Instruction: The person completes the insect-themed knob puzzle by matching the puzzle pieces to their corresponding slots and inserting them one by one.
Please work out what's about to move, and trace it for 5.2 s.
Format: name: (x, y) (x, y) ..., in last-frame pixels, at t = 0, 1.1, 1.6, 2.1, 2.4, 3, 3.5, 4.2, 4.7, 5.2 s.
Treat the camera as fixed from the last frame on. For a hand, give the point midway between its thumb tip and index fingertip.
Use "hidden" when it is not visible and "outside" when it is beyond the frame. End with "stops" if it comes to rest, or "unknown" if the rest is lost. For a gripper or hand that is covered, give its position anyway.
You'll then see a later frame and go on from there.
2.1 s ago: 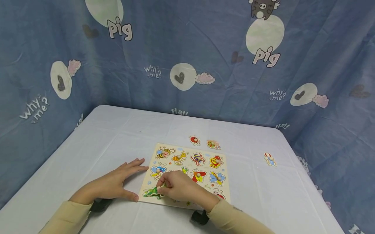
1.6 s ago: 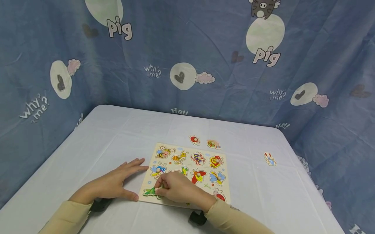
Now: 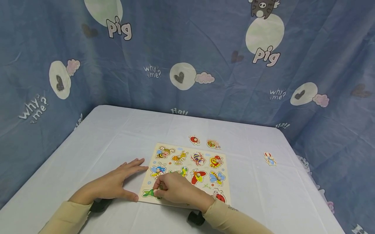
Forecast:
right hand: (150, 192) (150, 192) (156, 186) (177, 172) (191, 164) (222, 152) (246, 147) (262, 152) (264, 156) (263, 158)

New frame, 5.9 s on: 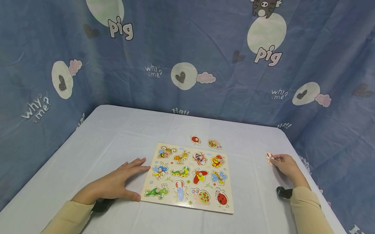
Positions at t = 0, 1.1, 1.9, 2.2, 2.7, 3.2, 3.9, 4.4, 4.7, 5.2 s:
blue and red stag beetle puzzle piece: (271, 159) (260, 157) (242, 155) (235, 156) (224, 160) (214, 164) (202, 173) (196, 177) (191, 180) (183, 189)
right hand: (266, 159) (254, 156) (236, 155) (229, 157) (219, 160) (209, 165) (197, 172) (189, 176) (185, 179) (178, 188)

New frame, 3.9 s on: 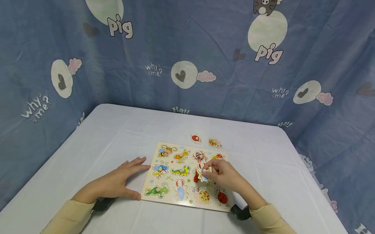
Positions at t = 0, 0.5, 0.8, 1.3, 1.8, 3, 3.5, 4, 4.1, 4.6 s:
blue and red stag beetle puzzle piece: (203, 172) (196, 176) (191, 179) (184, 188) (181, 191) stops
right hand: (197, 171) (190, 175) (185, 178) (178, 186) (175, 189) (174, 190) (177, 188) (189, 169) (192, 165) (206, 149)

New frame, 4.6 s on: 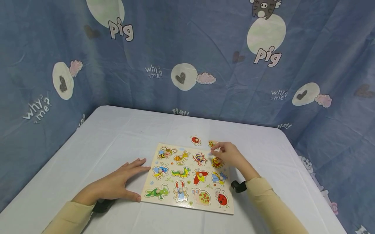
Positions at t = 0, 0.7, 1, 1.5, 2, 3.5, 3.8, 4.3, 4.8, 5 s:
pink and yellow snail puzzle piece: (213, 144) (213, 144) (213, 144) (214, 144) (217, 144) (224, 145) (225, 145) (225, 145) (227, 147) (227, 149)
right hand: (205, 151) (208, 143) (208, 143) (208, 143) (212, 143) (221, 144) (221, 143) (221, 144) (223, 145) (223, 147)

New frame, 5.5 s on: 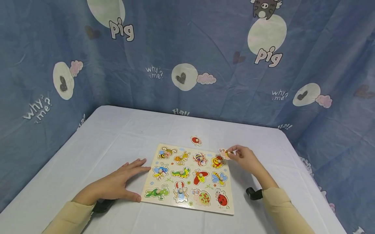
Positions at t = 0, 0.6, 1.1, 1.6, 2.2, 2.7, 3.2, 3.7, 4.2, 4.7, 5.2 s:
pink and yellow snail puzzle piece: (226, 154) (220, 165) (211, 178) (203, 189) (200, 196) stops
right hand: (222, 153) (216, 164) (208, 177) (199, 187) (197, 194) (197, 197) (197, 197) (197, 197) (199, 175) (199, 150) (196, 140)

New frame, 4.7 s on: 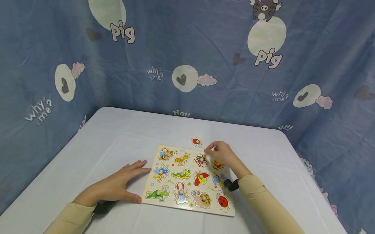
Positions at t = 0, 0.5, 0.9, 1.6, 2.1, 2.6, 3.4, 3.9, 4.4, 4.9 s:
red ladybug puzzle piece: (196, 142) (196, 142) (196, 142) (196, 141) (200, 141) (207, 141) (209, 141) (212, 143) stops
right hand: (200, 151) (196, 142) (194, 140) (191, 141) (195, 141) (202, 142) (203, 141) (207, 143) stops

